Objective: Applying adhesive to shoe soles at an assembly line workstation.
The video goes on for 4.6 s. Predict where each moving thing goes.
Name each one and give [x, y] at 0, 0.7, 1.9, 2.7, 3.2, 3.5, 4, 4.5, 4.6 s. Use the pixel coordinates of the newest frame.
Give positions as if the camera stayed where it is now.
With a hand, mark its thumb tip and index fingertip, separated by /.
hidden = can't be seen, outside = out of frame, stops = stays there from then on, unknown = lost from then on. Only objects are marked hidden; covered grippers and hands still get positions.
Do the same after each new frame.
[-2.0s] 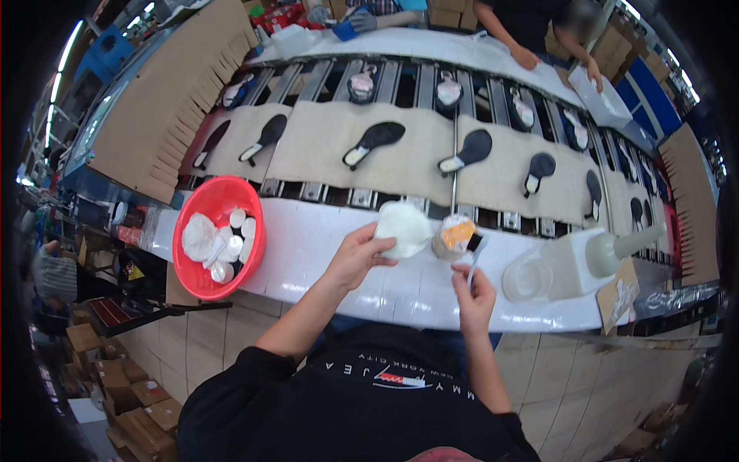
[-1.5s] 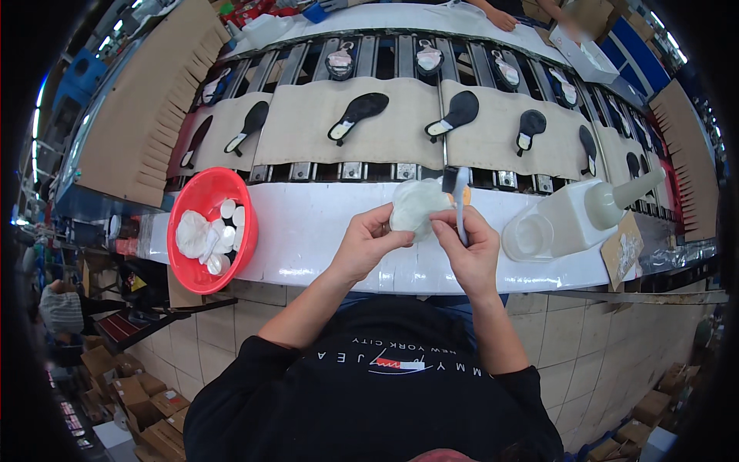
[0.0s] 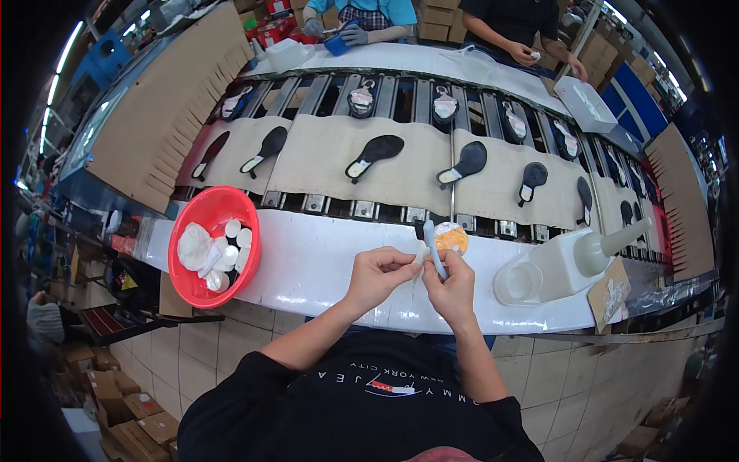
stack of white round pads: [420, 259] [420, 211] [382, 186] [386, 179] [321, 171] [318, 174] stops
light blue toothbrush with black bristles: [434, 249] [459, 210] [419, 179] [432, 152] [405, 81] [375, 100] [380, 97] [393, 99] [395, 98]
single thin white pad: hidden hidden hidden [384, 177] [372, 101] [361, 115] [364, 105] stops
left hand: [414, 269]/[416, 264] [412, 235]/[413, 229] [377, 213]/[378, 207] [386, 189]/[393, 184] [311, 181]/[318, 172] [306, 182]/[315, 175] stops
right hand: [425, 267]/[430, 264] [429, 224]/[429, 223] [392, 197]/[392, 191] [408, 167]/[407, 171] [393, 103]/[396, 104] [373, 117]/[376, 118] [378, 107]/[384, 101] [378, 110]/[407, 99] [380, 108]/[409, 101]

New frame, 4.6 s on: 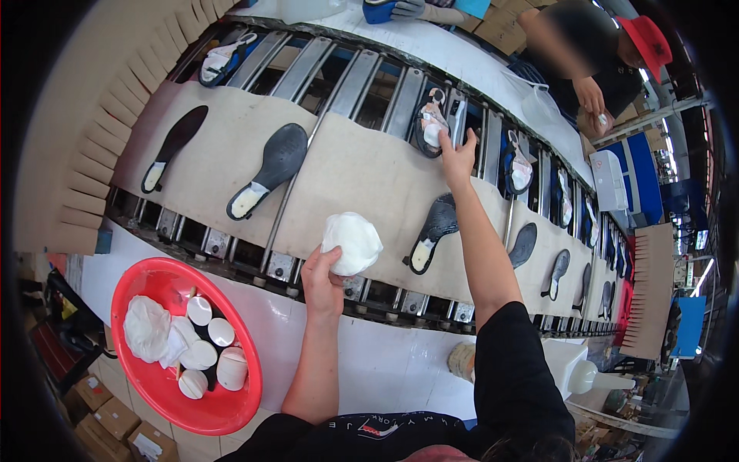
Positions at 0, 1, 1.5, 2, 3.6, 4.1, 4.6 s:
stack of white round pads: [351, 243] [349, 347] [365, 406] stops
light blue toothbrush with black bristles: [460, 125] [465, 384] [431, 367] [427, 367] [409, 364] stops
left hand: [333, 251]/[341, 236] [340, 349]/[338, 323] unknown
right hand: [440, 133]/[472, 132] [448, 397]/[438, 390] [419, 380]/[408, 374] [417, 381]/[406, 376] [399, 379]/[389, 373] [398, 380]/[388, 380] [397, 384]/[387, 382]

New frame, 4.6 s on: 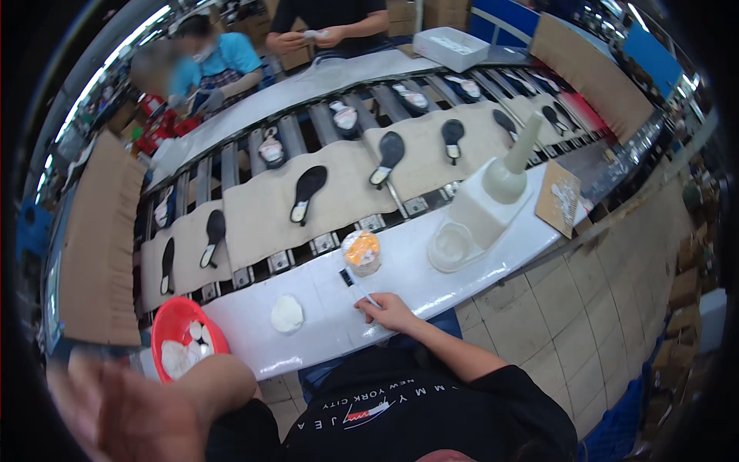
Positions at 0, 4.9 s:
right hand: [359, 307]/[359, 313] [346, 310]/[340, 316]

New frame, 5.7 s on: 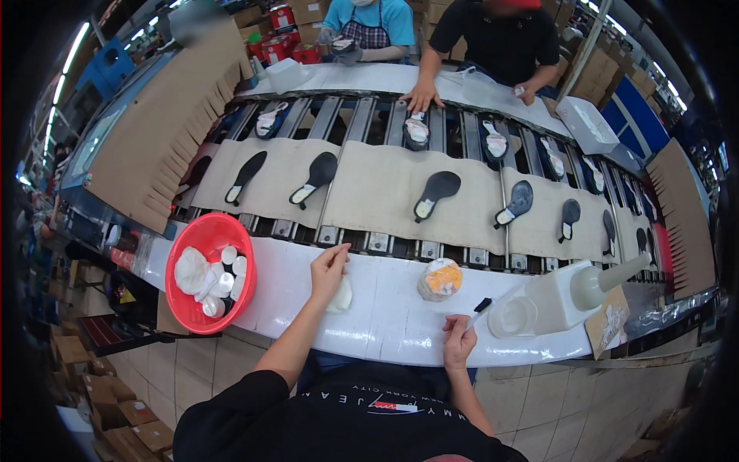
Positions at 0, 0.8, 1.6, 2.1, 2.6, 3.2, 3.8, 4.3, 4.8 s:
light blue toothbrush with black bristles: [473, 318] [467, 317] [465, 315] [459, 316] [459, 317] [474, 318] [508, 329] [501, 330] [504, 340]
black shoe sole with cream heel: [316, 178] [316, 178] [316, 178] [316, 178] [316, 178] [318, 179] [409, 288] stops
left hand: [345, 253]/[349, 248] [305, 243]/[322, 234] outside outside [298, 190]/[289, 184] [308, 203]/[313, 200] [360, 343]/[383, 299] [360, 340]/[380, 306] [356, 335]/[379, 305]
right hand: [460, 320]/[447, 323] [455, 320]/[444, 321] [451, 318]/[439, 320] [449, 318]/[436, 318] [449, 319]/[436, 319] [465, 333]/[463, 317] [514, 349]/[515, 339] [507, 346]/[507, 340] [507, 350]/[494, 341]

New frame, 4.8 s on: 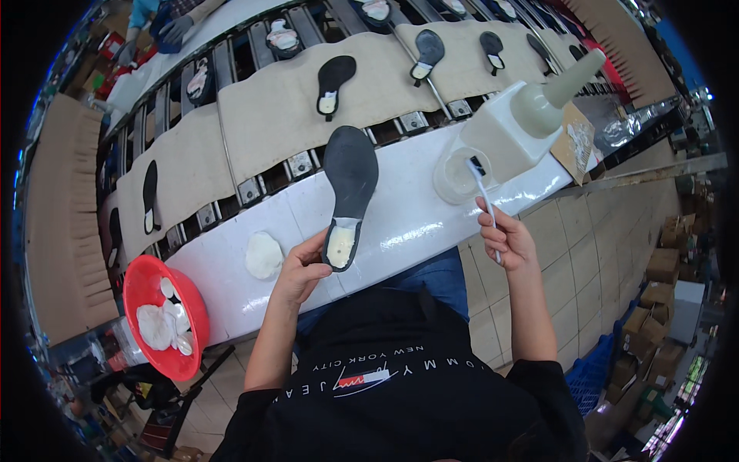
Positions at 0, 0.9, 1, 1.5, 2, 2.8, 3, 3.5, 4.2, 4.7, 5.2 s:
light blue toothbrush with black bristles: [486, 199] [376, 140] [374, 148] [371, 229] [376, 242] [395, 228] [388, 233] [386, 190] [367, 156] [357, 159] [342, 133]
black shoe sole with cream heel: [349, 194] [337, 198] [336, 199] [333, 204] [335, 208] [334, 206] [331, 205] [323, 207] [311, 213] stops
left hand: [330, 275]/[336, 228] [337, 288]/[345, 245] [336, 289]/[345, 253] [334, 289]/[344, 258] [345, 291]/[350, 259] [348, 291]/[352, 262] [346, 289]/[350, 260] [336, 290]/[341, 260] [309, 293]/[319, 266] stops
right hand: [494, 208]/[475, 204] [397, 146]/[391, 139] [395, 153]/[388, 146] [397, 234]/[389, 225] [401, 256]/[392, 243] [413, 250]/[406, 237] [411, 251]/[403, 238] [409, 209]/[400, 197] [392, 169]/[379, 160] [382, 166]/[373, 159] [360, 144]/[357, 139]

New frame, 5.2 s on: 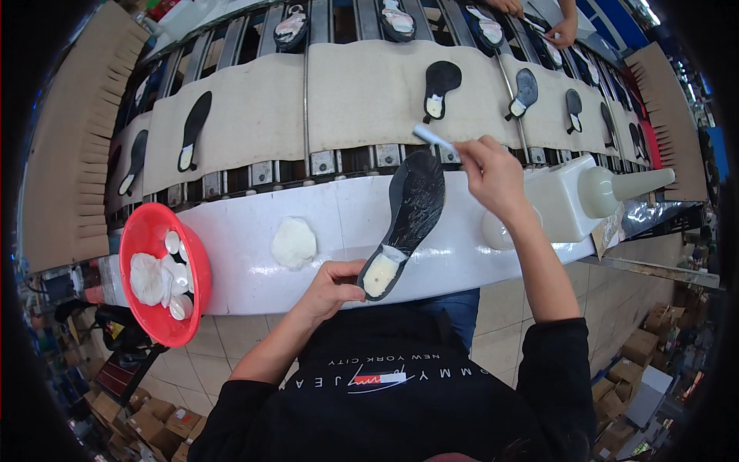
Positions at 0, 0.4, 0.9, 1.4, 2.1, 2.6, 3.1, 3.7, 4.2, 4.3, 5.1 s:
light blue toothbrush with black bristles: [448, 146] [440, 171] [419, 211] [438, 215] [423, 269] [430, 256] [423, 266] [394, 304] [406, 285] [405, 307] [437, 233]
black shoe sole with cream heel: [409, 222] [410, 224] [410, 223] [407, 221] [398, 203] [398, 205] [384, 206] [375, 196] [380, 206] [366, 199] [355, 197]
left hand: [360, 299]/[375, 273] [380, 308]/[392, 276] [387, 307]/[397, 273] [391, 308]/[400, 271] [388, 296]/[392, 253] [383, 287]/[389, 253] [378, 283]/[382, 259] [364, 277]/[368, 257] [355, 285]/[361, 264] [352, 284]/[356, 262] [350, 277]/[346, 265]
right hand: [463, 163]/[460, 157] [459, 187]/[453, 178] [434, 225]/[429, 215] [455, 243]/[451, 233] [446, 290]/[442, 278] [452, 275]/[449, 265] [449, 283]/[445, 272] [427, 305]/[421, 299] [433, 298]/[428, 291] [429, 307]/[424, 300] [447, 263]/[445, 251]

